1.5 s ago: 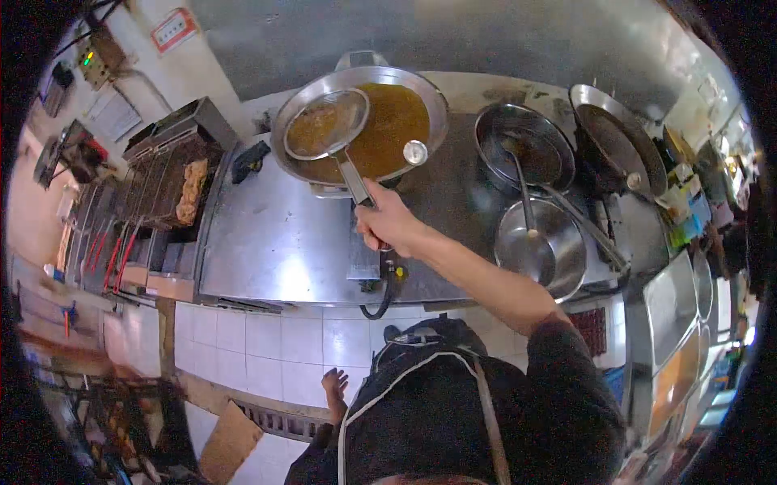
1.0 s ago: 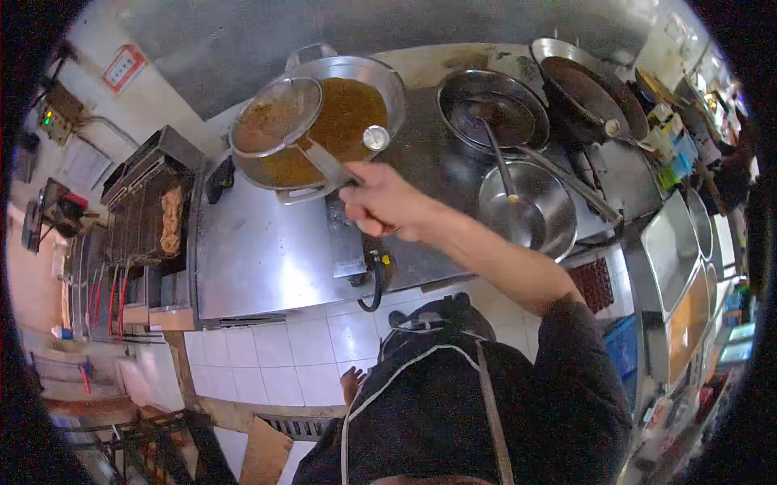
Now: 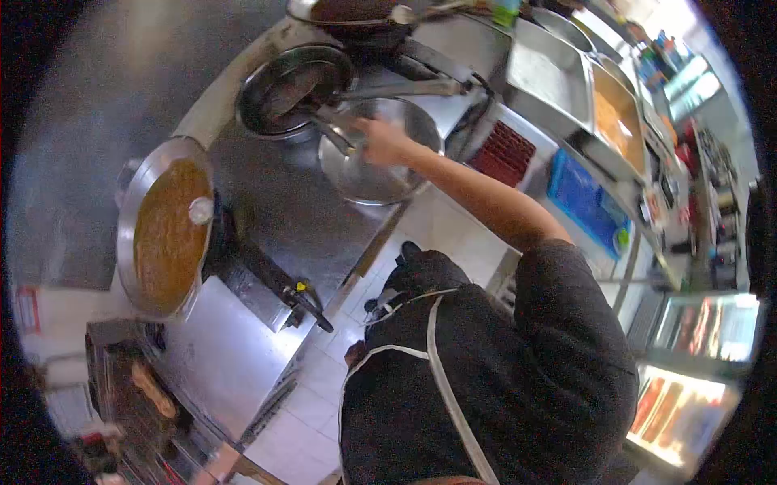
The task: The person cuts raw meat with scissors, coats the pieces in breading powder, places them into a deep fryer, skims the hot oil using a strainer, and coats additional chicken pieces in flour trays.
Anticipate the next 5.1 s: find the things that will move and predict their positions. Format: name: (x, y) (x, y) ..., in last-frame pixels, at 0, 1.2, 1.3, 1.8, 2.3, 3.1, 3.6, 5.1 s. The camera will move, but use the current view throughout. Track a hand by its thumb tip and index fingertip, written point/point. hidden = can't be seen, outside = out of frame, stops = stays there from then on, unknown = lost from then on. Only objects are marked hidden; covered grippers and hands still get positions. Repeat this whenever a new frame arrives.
long-handled mesh strainer: (303, 99) (315, 80) stops
left hand: (360, 342)/(362, 340) (577, 226)/(570, 226) (594, 212)/(587, 212) (624, 173)/(621, 176) (641, 166)/(640, 167) (643, 169)/(639, 173) (638, 157)/(633, 160) (654, 198)/(651, 196)
right hand: (367, 150)/(356, 125) (574, 236)/(574, 231) (590, 221)/(591, 219) (630, 183)/(627, 185) (656, 186)/(654, 186) (644, 168)/(646, 172) (621, 146)/(611, 144) (666, 202)/(669, 200)

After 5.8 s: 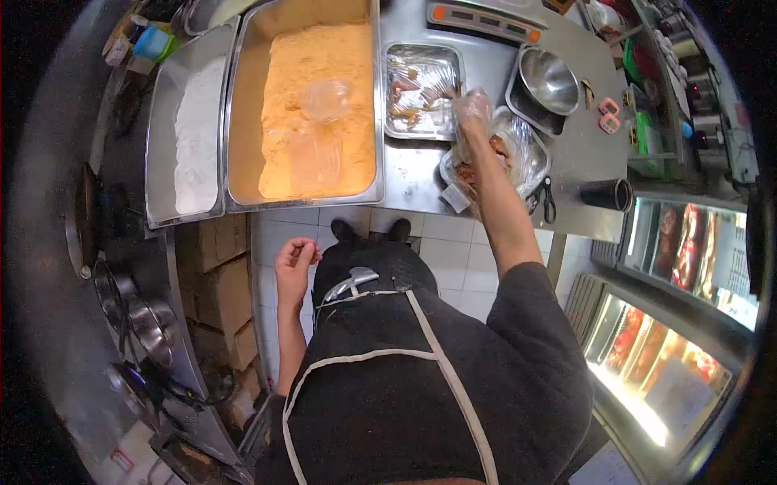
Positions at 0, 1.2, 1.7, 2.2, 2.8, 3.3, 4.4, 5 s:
shallow rectangular steel tray: (424, 91) (463, 98) (480, 130) (488, 139) (464, 131) (455, 139) (164, 231) (148, 234)
clear cling film: (424, 92) (467, 112) (482, 138) (497, 134) (486, 143) (473, 148) (174, 233) (155, 231)
pale chicken drumette: hidden (438, 57) (460, 96) (482, 106) (460, 94) (458, 96) (179, 110) (174, 114)
reddish chicken wing: (401, 89) (431, 87) (444, 115) (465, 121) (442, 115) (434, 114) (171, 99) (184, 76)
golden chicken piece: hidden (475, 106) (473, 148) (481, 158) (471, 155) (459, 157) (187, 221) (168, 224)
brownish chicken wing: (439, 91) (506, 102) (507, 154) (513, 165) (502, 168) (490, 163) (181, 205) (159, 209)
yellow chicken wing: (409, 118) (427, 140) (420, 161) (430, 162) (415, 163) (407, 168) (185, 268) (170, 267)
left hand: (310, 244)/(314, 243) (408, 113)/(411, 106) (422, 131)/(424, 117) (439, 134)/(444, 118) (413, 132)/(416, 113) (405, 144)/(405, 116) (154, 282)/(155, 274) (140, 281)/(140, 275)
right hand: (455, 94)/(470, 93) (550, 55)/(548, 62) (560, 25)/(548, 25) (522, 24)/(519, 29) (560, 132)/(564, 129) (519, 99)/(511, 82) (138, 117)/(147, 120) (148, 96)/(155, 94)

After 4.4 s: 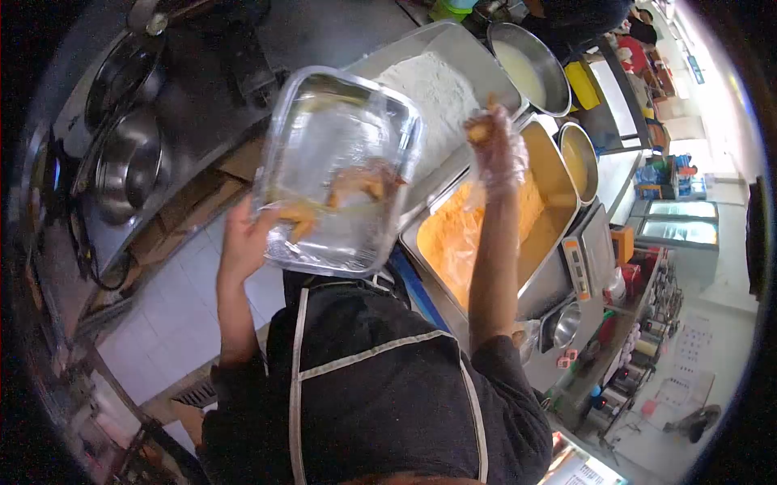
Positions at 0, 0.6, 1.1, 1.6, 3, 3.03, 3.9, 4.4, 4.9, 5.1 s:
shallow rectangular steel tray: (338, 172) (297, 128) (351, 148) (327, 160) (353, 183) (354, 185) (330, 173) (256, 142) (251, 155) (249, 152)
clear cling film: (350, 194) (314, 142) (342, 174) (332, 186) (339, 201) (340, 201) (327, 193) (273, 166) (269, 174) (266, 170)
pale chicken drumette: (481, 130) (433, 82) stops
reddish chicken wing: (490, 115) (511, 119) (367, 119) (358, 131) (368, 126) (368, 126) (368, 126) (368, 126) (368, 126) hidden
golden chicken piece: (348, 183) (318, 150) (367, 188) (360, 132) (433, 109) stops
brownish chicken wing: (381, 179) (340, 131) (391, 181) (378, 181) (366, 225) (366, 224) (342, 150) (450, 122) (379, 135) (352, 119)
yellow chicken wing: (296, 217) (267, 183) (310, 178) (299, 186) (316, 178) (317, 178) (290, 175) (209, 182) (207, 202) (207, 197)
left hand: (278, 212)/(281, 198) (239, 167)/(240, 155) (297, 164)/(300, 138) (286, 171)/(294, 152) (315, 154)/(337, 135) (316, 154)/(338, 136) (287, 158)/(297, 143) (189, 166)/(190, 159) (182, 185)/(180, 174) (182, 181)/(181, 171)
right hand: (507, 116)/(488, 113) (508, 99)/(503, 101) (362, 131)/(359, 124) (346, 132)/(357, 131) (359, 216)/(355, 200) (358, 217)/(355, 201) (337, 157)/(328, 147) (445, 120)/(459, 108) (362, 134)/(372, 137) (340, 117)/(353, 116)

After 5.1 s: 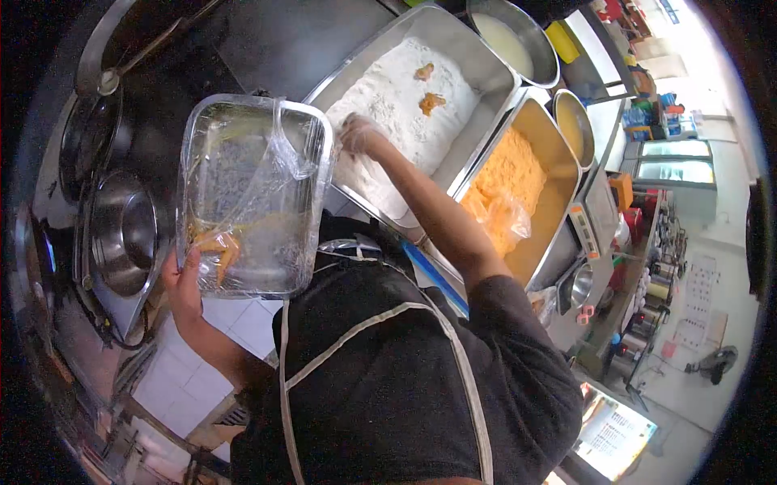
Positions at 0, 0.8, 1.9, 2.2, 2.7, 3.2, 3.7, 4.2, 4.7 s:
shallow rectangular steel tray: (254, 196) (273, 193) (274, 177) (306, 161) (567, 314) (589, 304) (569, 283) (575, 275) (575, 275)
clear cling film: (277, 212) (300, 203) (296, 203) (320, 192) (529, 301) (566, 284) (548, 271) (553, 260) (555, 250)
brownish chicken wing: (347, 129) (348, 150) (348, 150) (348, 150) (348, 150) (348, 150) (348, 150) (348, 150) hidden
yellow chicken wing: (220, 249) (242, 273) (454, 99) (459, 150) (462, 240) hidden hidden hidden hidden
left hand: (193, 249)/(187, 235) (218, 272)/(206, 263) (200, 210)/(207, 208) (224, 190)/(231, 185) (500, 282)/(510, 250) (557, 268)/(570, 252) (546, 248)/(562, 235) (562, 279)/(570, 260) (567, 266)/(570, 255)
right hand: (336, 132)/(348, 127) (412, 66)/(410, 61) (429, 115)/(438, 99) (482, 133)/(480, 134) (551, 312)/(545, 304) (532, 355)/(528, 352) (509, 381)/(504, 380) (536, 355)/(534, 354) (521, 370)/(519, 368)

